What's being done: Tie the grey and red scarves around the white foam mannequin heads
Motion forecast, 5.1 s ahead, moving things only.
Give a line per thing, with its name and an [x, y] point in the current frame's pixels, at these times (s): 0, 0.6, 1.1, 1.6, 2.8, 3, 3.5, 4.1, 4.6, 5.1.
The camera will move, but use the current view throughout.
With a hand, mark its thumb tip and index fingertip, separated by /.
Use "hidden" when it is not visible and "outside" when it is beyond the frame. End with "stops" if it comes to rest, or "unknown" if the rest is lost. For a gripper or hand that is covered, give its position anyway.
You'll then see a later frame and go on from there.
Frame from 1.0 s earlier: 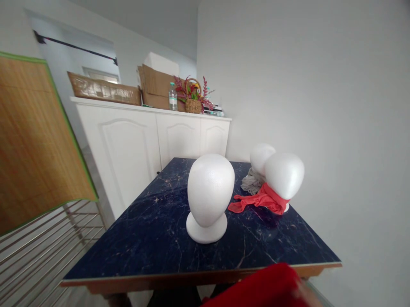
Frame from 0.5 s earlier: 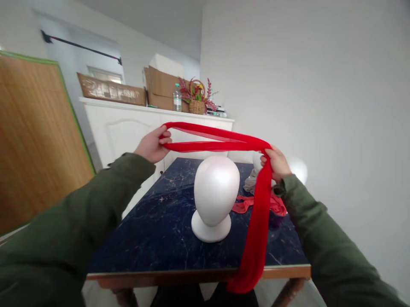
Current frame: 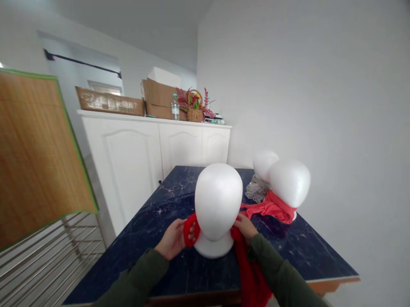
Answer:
white foam mannequin head: [218, 206] [218, 206] [218, 206] [218, 206] [218, 206] [218, 206] [248, 206] [317, 218] [319, 221] [319, 221]
bright red scarf: [241, 247] [214, 253] [218, 272] [216, 261] [209, 251] [204, 250] [236, 256] [304, 261] [310, 271] [308, 271]
left hand: [191, 221]/[193, 224] [218, 256]/[226, 245] [221, 266]/[224, 237] [204, 242]/[209, 235] [150, 249]/[163, 227] [166, 253]/[167, 233] [221, 261]/[224, 237] [292, 272]/[288, 247] [237, 267]/[241, 251] [215, 266]/[225, 251]

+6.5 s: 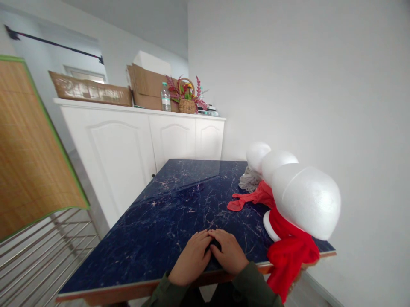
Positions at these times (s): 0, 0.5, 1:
white foam mannequin head: [304, 206] [304, 206] [295, 203]
bright red scarf: [291, 249] [291, 249] [289, 239]
left hand: [207, 249]/[216, 236] [245, 255]/[247, 236] [307, 277]/[287, 235]
right hand: [213, 246]/[208, 232] [347, 256]/[344, 251] [305, 231]/[298, 226]

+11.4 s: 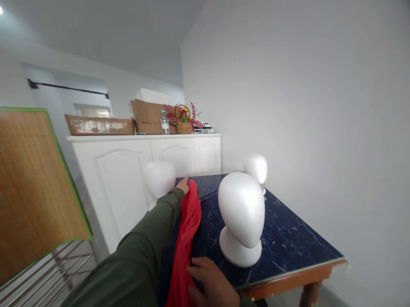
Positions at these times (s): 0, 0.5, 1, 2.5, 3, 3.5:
white foam mannequin head: [242, 214] [243, 212] [158, 204] [145, 205] stops
grey scarf: hidden hidden [250, 193] hidden hidden [245, 202]
right hand: [192, 294]/[183, 269] [261, 235]/[255, 224] [248, 243]/[242, 236] unknown

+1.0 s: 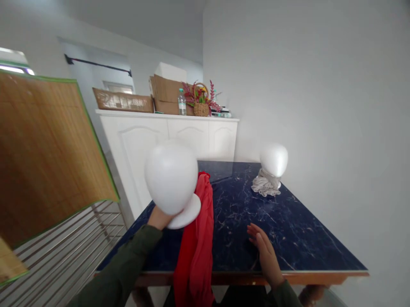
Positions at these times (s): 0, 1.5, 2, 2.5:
white foam mannequin head: [172, 182] [160, 181] stops
grey scarf: [265, 184] hidden hidden [258, 192]

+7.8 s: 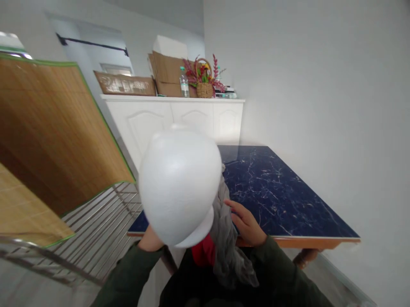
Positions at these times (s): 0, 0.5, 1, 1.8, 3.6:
right hand: [233, 216]/[226, 202] [243, 207]/[239, 201] [240, 209]/[235, 206] [237, 215]/[230, 214] [235, 215]/[231, 218]

